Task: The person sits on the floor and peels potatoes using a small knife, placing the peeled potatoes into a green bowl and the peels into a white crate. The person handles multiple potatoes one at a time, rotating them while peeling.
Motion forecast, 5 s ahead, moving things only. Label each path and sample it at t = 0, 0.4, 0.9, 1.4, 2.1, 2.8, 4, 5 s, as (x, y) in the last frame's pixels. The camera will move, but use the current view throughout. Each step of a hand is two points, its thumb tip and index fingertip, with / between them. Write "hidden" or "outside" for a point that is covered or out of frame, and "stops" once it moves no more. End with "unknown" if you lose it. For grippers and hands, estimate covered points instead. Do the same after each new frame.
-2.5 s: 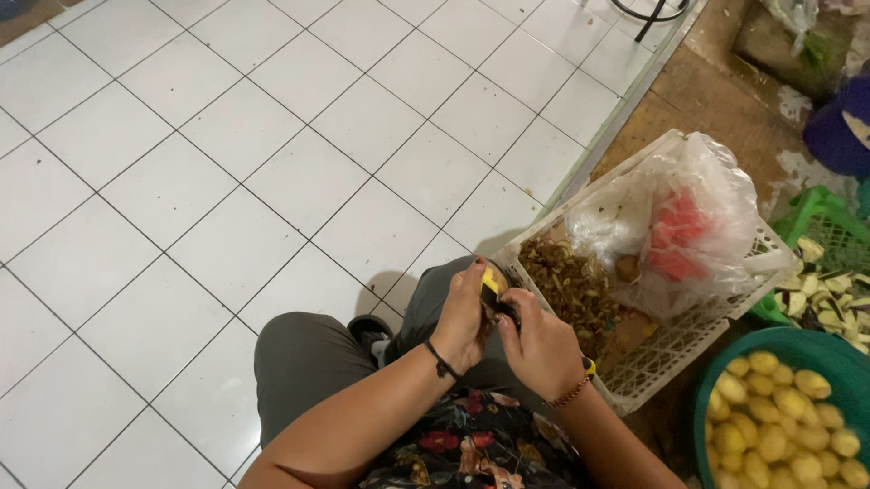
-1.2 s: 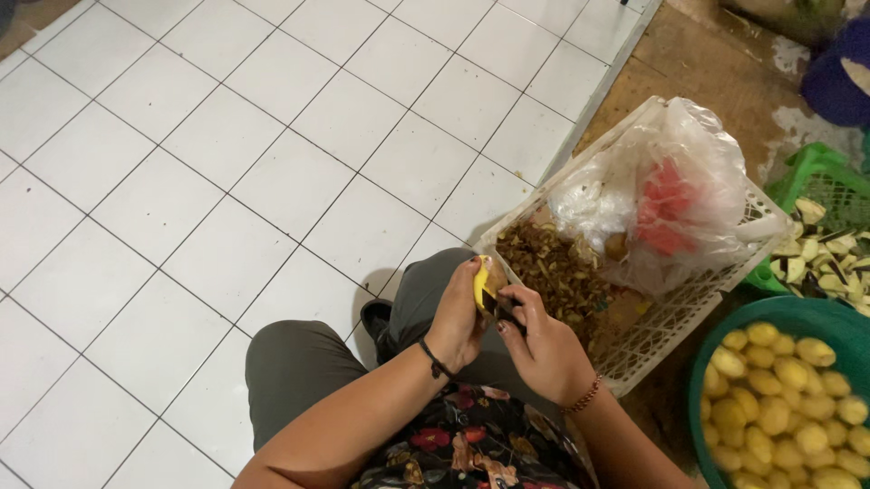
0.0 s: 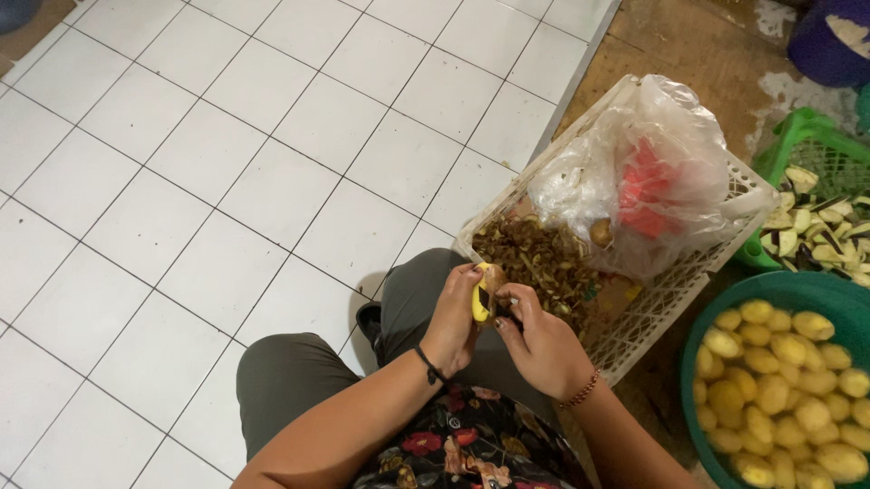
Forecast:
yellow potato: (484, 292) (485, 293) (486, 295) (488, 297) (494, 300) (494, 304) (501, 313) (479, 300)
black and yellow utility knife: (507, 314) (509, 311) (510, 310) (514, 306) (521, 301) (524, 299) (534, 290) (675, 366)
left hand: (474, 273)/(482, 266) (474, 276)/(483, 269) (478, 275)/(485, 270) (480, 277)/(488, 271) (487, 281)/(499, 274) (489, 284)/(502, 277) (497, 293)/(512, 289) (469, 279)/(479, 274)
right hand: (503, 323)/(507, 290) (505, 319)/(507, 290) (511, 320)/(509, 289) (516, 316)/(515, 285) (519, 312)/(521, 286) (524, 310)/(526, 281) (537, 298)/(534, 277) (578, 310)/(596, 268)

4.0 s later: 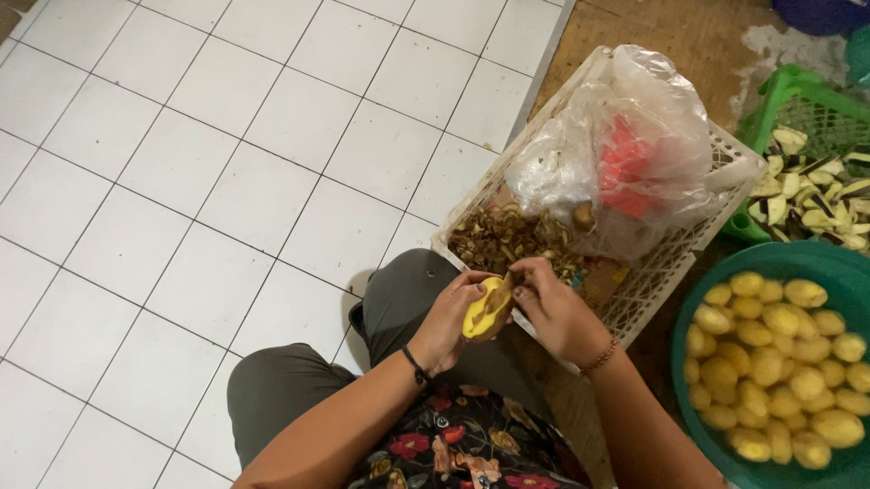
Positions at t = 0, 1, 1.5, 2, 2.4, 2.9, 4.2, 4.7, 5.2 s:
yellow potato: (487, 308) (463, 297) (447, 290) (444, 289) (443, 292) (447, 294) (447, 299) (451, 299) (456, 301)
black and yellow utility knife: (518, 283) (669, 346) (461, 337) (451, 333) (460, 329) (460, 329) (459, 325) (465, 321) (478, 318)
left hand: (481, 289)/(497, 282) (451, 276)/(462, 270) (433, 270)/(439, 265) (428, 274)/(435, 274) (426, 267)/(432, 267) (433, 275)/(437, 274) (433, 278)/(435, 274) (434, 279)/(441, 274) (443, 279)/(452, 272)
right hand: (521, 291)/(517, 270) (568, 296)/(584, 251) (465, 350)/(460, 312) (450, 346)/(447, 310) (462, 343)/(460, 303) (460, 341)/(456, 304) (456, 334)/(458, 307) (462, 330)/(463, 300) (476, 330)/(476, 297)

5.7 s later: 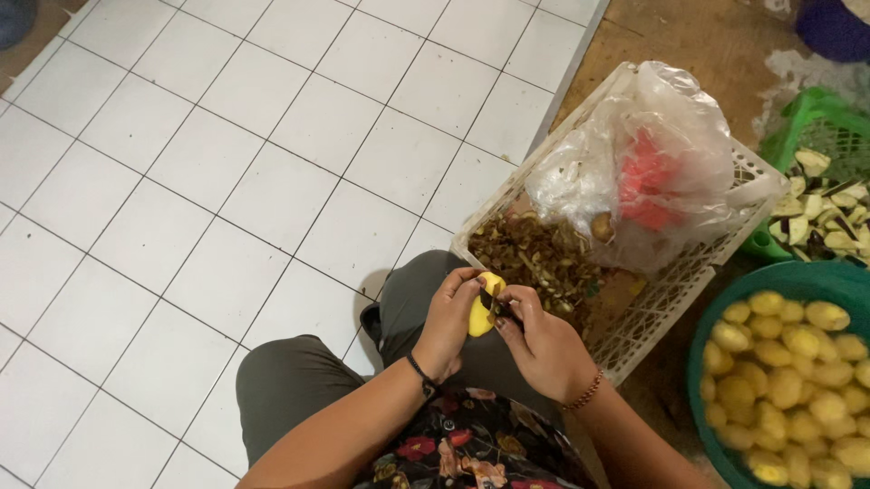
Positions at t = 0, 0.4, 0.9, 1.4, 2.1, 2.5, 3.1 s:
yellow potato: (484, 304) (488, 306) (494, 308) (498, 311) (488, 300) (496, 304) (510, 304)
black and yellow utility knife: (507, 312) (513, 313) (520, 310) (526, 310) (556, 360) (532, 312) (554, 302)
left hand: (476, 280)/(488, 275) (484, 282)/(495, 279) (489, 285)/(501, 279) (495, 291)/(506, 281) (480, 279)/(495, 271) (489, 286)/(498, 273) (504, 287)/(516, 275)
right hand: (503, 322)/(505, 291) (512, 326)/(512, 294) (517, 321)/(524, 293) (524, 319)/(528, 294) (560, 290)/(545, 296) (537, 320)/(533, 283) (547, 300)/(541, 277)

